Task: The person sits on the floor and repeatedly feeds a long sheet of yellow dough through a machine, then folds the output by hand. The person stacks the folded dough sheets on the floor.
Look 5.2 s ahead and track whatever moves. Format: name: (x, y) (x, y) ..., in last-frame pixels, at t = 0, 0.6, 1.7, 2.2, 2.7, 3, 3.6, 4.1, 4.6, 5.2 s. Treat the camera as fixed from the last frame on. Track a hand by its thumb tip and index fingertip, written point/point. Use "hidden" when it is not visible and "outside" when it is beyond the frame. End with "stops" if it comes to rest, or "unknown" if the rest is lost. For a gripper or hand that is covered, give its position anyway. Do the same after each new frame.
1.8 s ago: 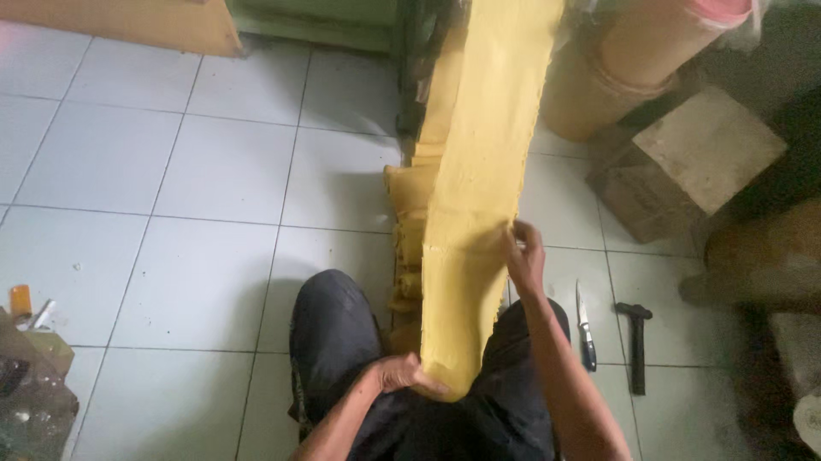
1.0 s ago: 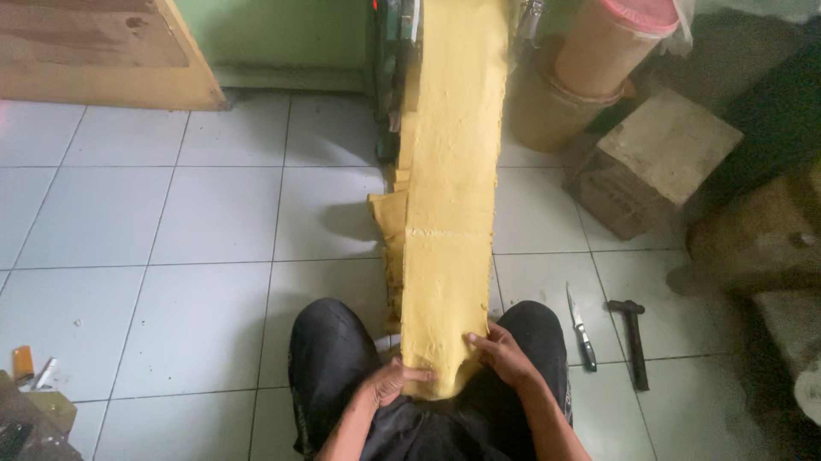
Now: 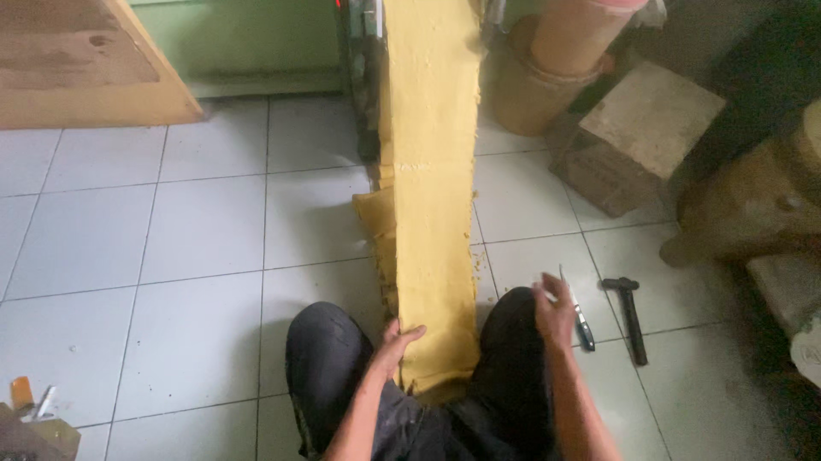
long yellow dough sheet: (434, 199) (437, 193) (419, 178) (422, 184) (429, 204) (430, 226) (433, 231) (435, 234) (431, 237) (433, 213)
black-handled knife: (580, 320) (570, 312) (507, 18) (534, 32) (547, 165) (571, 318) (579, 389) stops
left hand: (424, 330)/(420, 320) (427, 337)/(422, 326) (391, 297)/(395, 291) (401, 303)/(405, 297) (392, 310)/(379, 296) (412, 329)/(388, 315) (419, 323)/(415, 319) (416, 307)/(390, 283) (419, 322)/(413, 314) (409, 317)/(407, 309)
right hand: (534, 287)/(543, 276) (559, 318)/(577, 311) (517, 33)/(528, 27) (568, 48)/(573, 65) (555, 187)/(560, 178) (575, 332)/(579, 326) (483, 297)/(491, 284) (448, 320)/(457, 298) (428, 375)/(419, 357) (426, 402)/(431, 369)

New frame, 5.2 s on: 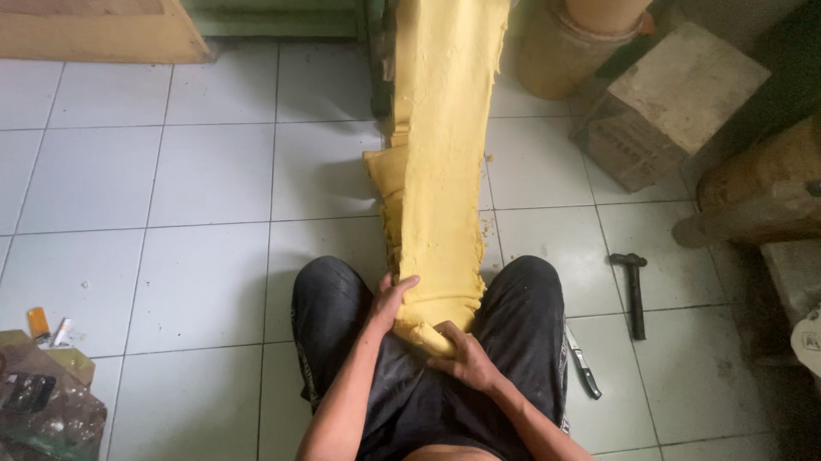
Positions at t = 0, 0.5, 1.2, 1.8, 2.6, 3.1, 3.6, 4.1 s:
left hand: (414, 279)/(412, 272) (407, 279)/(409, 273) (407, 283)/(402, 272) (398, 271)/(419, 273) (422, 326)/(414, 324) (418, 324)/(412, 320) (416, 320)/(406, 309) (429, 307)/(424, 303)
right hand: (428, 363)/(434, 332) (420, 375)/(424, 348) (434, 387)/(421, 351) (440, 376)/(417, 342) (443, 376)/(419, 357) (441, 375)/(418, 356) (439, 370)/(418, 353) (448, 351)/(432, 332)

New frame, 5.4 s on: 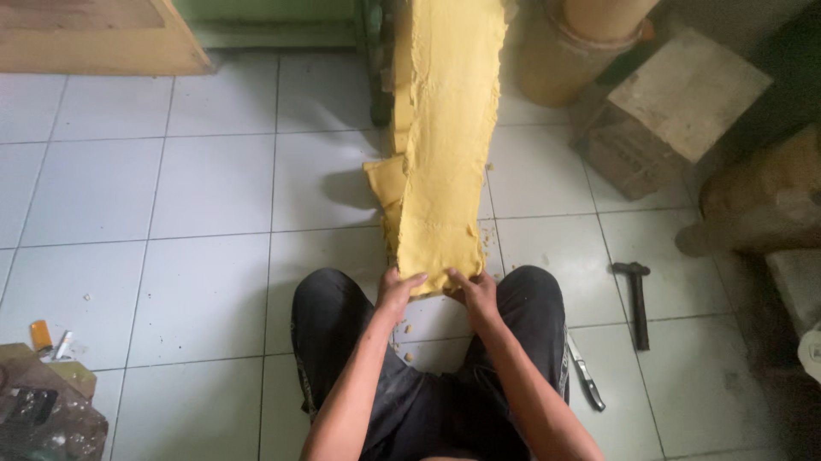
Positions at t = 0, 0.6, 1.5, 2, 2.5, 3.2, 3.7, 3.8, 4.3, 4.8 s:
long yellow dough sheet: (448, 154) (448, 136) (443, 111) (449, 103) (450, 98) (430, 217) (430, 217) (430, 217) (430, 217) (420, 222)
left hand: (426, 276)/(424, 264) (424, 260)/(422, 252) (421, 215)/(419, 203) (433, 186)/(433, 173) (435, 153)/(434, 140) (381, 250)/(373, 238) (365, 334)/(361, 320) (376, 339)/(373, 324) (409, 305)/(383, 287) (416, 282)/(407, 278)
right hand: (452, 271)/(455, 268) (448, 258)/(453, 253) (453, 207)/(456, 198) (467, 173)/(469, 162) (469, 139)/(470, 130) (467, 271)/(467, 263) (421, 389)/(416, 390) (408, 388)/(403, 389) (448, 294)/(452, 279) (442, 310)/(440, 292)

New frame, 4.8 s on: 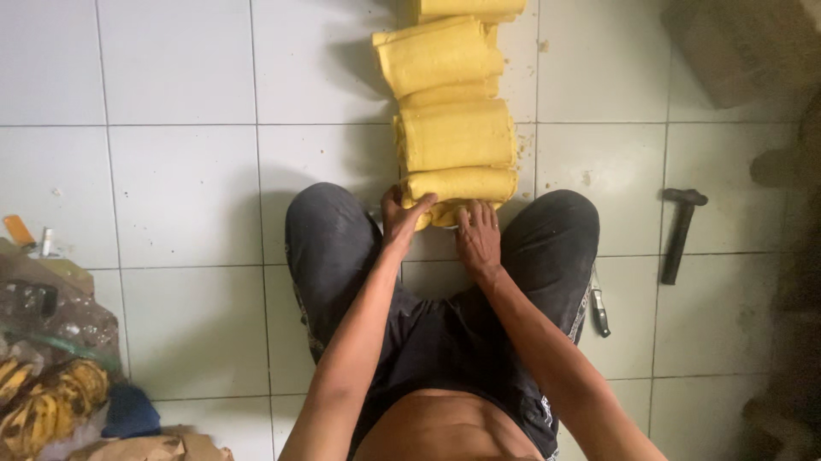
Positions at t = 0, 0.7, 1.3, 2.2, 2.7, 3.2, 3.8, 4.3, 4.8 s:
long yellow dough sheet: (452, 125) (449, 136) (448, 118) (459, 121) (470, 87) (465, 108) (456, 113) (462, 101) (474, 108)
left hand: (434, 196)/(423, 187) (430, 225)/(432, 215) (415, 149)/(397, 127) (426, 114)/(440, 122) (444, 126)/(421, 117) unknown
right hand: (459, 226)/(461, 209) (482, 262)/(472, 241) (474, 114)/(474, 84) (503, 103)/(490, 105) (507, 41)/(508, 31) (464, 87)/(475, 57) (489, 41)/(489, 40) outside (469, 162)/(465, 146)

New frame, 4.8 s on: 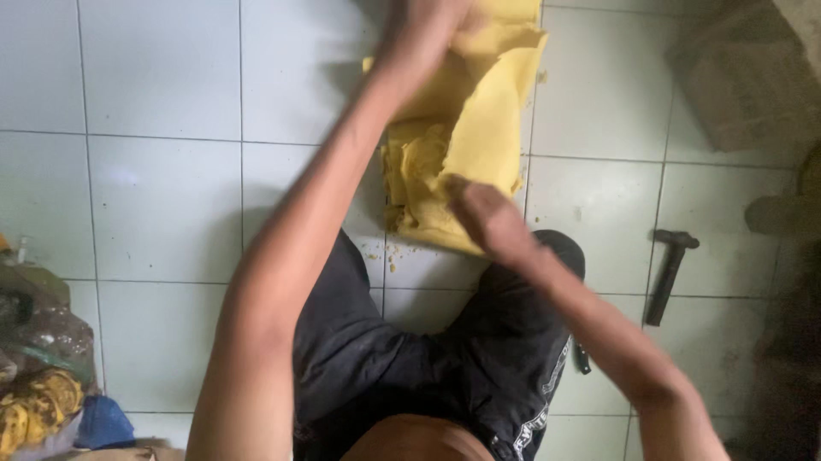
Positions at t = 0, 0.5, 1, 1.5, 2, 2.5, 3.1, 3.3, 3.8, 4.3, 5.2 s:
long yellow dough sheet: (468, 147) (460, 137) (482, 129) (518, 83) outside outside (509, 9) (525, 12) (522, 26) (537, 14) (532, 4)
right hand: (460, 203)/(456, 187) (411, 210)/(422, 188) (552, 89)/(550, 76) outside outside outside (507, 177)/(509, 162) (504, 231)/(495, 201) (504, 221)/(497, 213) (514, 194)/(507, 188) (514, 175)/(506, 171)

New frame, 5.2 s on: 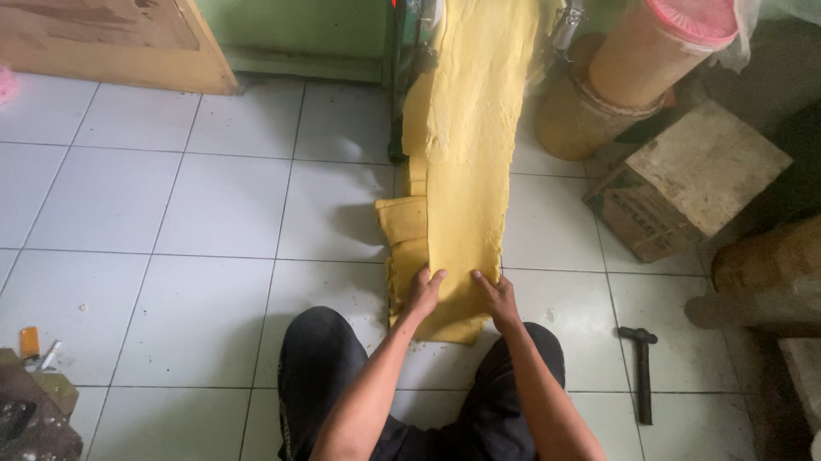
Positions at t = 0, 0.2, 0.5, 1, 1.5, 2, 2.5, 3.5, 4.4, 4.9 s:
long yellow dough sheet: (468, 173) (469, 177) (475, 177) (473, 167) (478, 151) (473, 145) (465, 166) (469, 155) (464, 157) (469, 162)
left hand: (444, 271)/(444, 261) (444, 270)/(444, 260) (455, 269)/(454, 258) (425, 134)/(404, 113) (467, 189)/(472, 171) (463, 213)/(467, 200) (427, 227)/(439, 230) (431, 261)/(431, 249) (429, 62)/(415, 46) (426, 42)/(435, 67)
right hand: (477, 272)/(472, 273) (476, 271)/(471, 271) (488, 270)/(481, 269) (485, 255)/(476, 250) (494, 270)/(473, 243) (487, 262)/(473, 242) (472, 262)/(469, 253) (460, 270)/(452, 272) (461, 258)/(457, 261) (463, 263)/(458, 264)

